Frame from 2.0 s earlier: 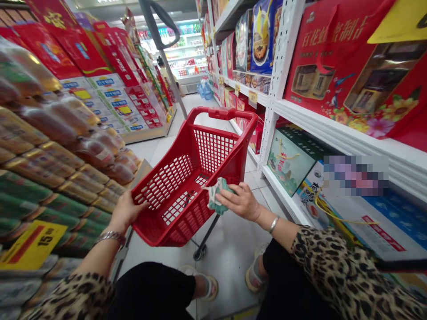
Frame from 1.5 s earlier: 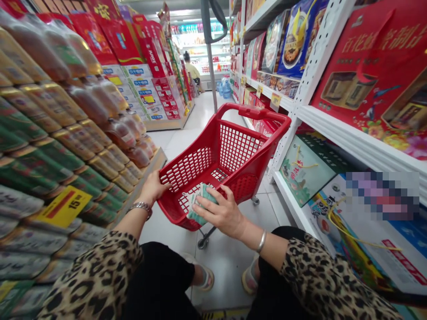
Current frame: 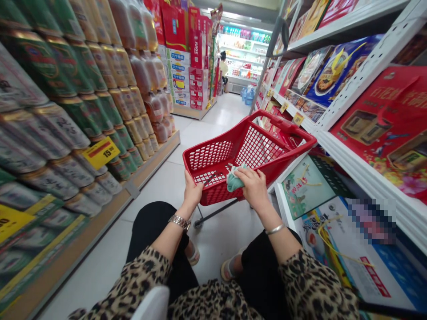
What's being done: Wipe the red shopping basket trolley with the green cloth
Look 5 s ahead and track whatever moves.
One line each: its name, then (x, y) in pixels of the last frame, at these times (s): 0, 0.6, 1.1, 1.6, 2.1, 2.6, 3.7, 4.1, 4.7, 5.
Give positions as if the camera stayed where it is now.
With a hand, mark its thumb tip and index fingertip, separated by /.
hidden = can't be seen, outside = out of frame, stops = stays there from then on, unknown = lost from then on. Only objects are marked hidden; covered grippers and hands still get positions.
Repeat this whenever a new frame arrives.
red shopping basket trolley: (240, 164) (245, 169) (247, 176) (247, 178) (246, 178) (244, 177) (248, 176) (249, 178) (244, 178) (242, 178)
green cloth: (235, 180) (221, 185) (211, 191) (246, 190) (289, 185) (329, 174) (208, 194) (205, 194) (274, 189) (306, 182)
left hand: (201, 184)/(188, 165) (198, 180)/(189, 163) (191, 178)/(187, 163) stops
right hand: (244, 182)/(233, 174) (227, 187)/(217, 179) (219, 190)/(209, 184) (258, 194)/(246, 183) (303, 191)/(290, 177) (341, 177)/(327, 163) (212, 197)/(202, 192) (208, 198)/(199, 193) (286, 193)/(272, 182) (322, 189)/(305, 173)

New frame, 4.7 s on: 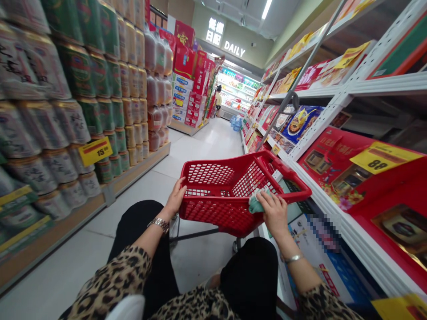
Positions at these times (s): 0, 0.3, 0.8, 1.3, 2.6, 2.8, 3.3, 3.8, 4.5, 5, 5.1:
green cloth: (258, 202) (281, 198) (302, 188) (293, 193) (198, 204) (213, 208) (250, 209) (213, 214) (221, 214) (255, 217) (249, 214)
right hand: (267, 206)/(256, 196) (292, 204)/(281, 191) (312, 191)/(300, 179) (301, 198)/(288, 185) (195, 215)/(188, 211) (207, 217)/(200, 215) (254, 215)/(244, 208) (213, 223)/(205, 219) (218, 222)/(213, 218) (257, 222)/(249, 213) (253, 221)/(244, 212)

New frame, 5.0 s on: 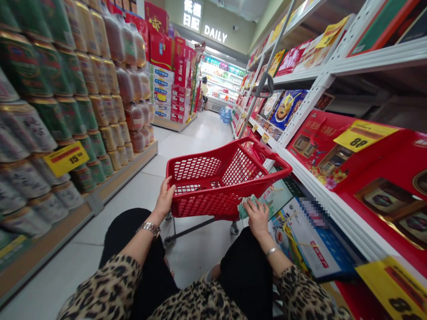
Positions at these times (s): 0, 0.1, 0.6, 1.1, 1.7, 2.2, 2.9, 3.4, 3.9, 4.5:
red shopping basket trolley: (220, 180) (220, 181) (220, 180) (220, 181) (218, 182) (216, 179) (210, 178) (203, 179) (193, 180) (185, 182)
green cloth: (248, 206) (242, 205) (184, 197) (207, 196) (246, 187) (243, 185) (210, 186) (239, 182) (256, 183) (242, 190)
left hand: (172, 185)/(171, 177) (173, 185)/(170, 177) (171, 186)/(169, 178) (169, 186)/(167, 178) (171, 187)/(170, 178) (170, 180)/(169, 173) (195, 174)/(191, 185) (183, 173)/(179, 184) (167, 172)/(166, 180) (194, 176)/(193, 186)
right hand: (250, 211)/(241, 204) (246, 211)/(237, 204) (186, 201)/(177, 196) (215, 198)/(203, 190) (255, 190)/(244, 179) (249, 186)/(241, 178) (215, 187)/(210, 182) (247, 184)/(237, 175) (265, 184)/(255, 174) (253, 192)/(242, 185)

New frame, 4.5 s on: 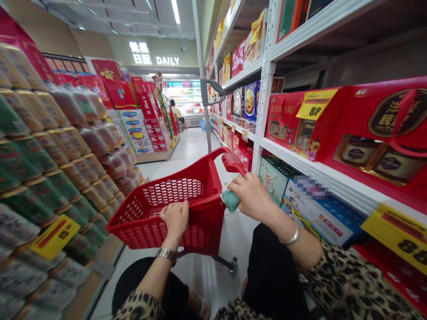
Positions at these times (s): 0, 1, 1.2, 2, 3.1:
red shopping basket trolley: (179, 212) (178, 205) (179, 204) (185, 205) (190, 206)
green cloth: (231, 198) (227, 217) (236, 209) (206, 212) (226, 217)
left hand: (186, 201)/(189, 211) (166, 209)/(172, 216) (172, 207)/(177, 216) (181, 207)/(186, 216) (188, 206)/(187, 218)
right hand: (241, 195)/(230, 193) (241, 210)/(219, 203) (250, 205)/(227, 195) (210, 207)/(202, 206) (231, 214)/(221, 212)

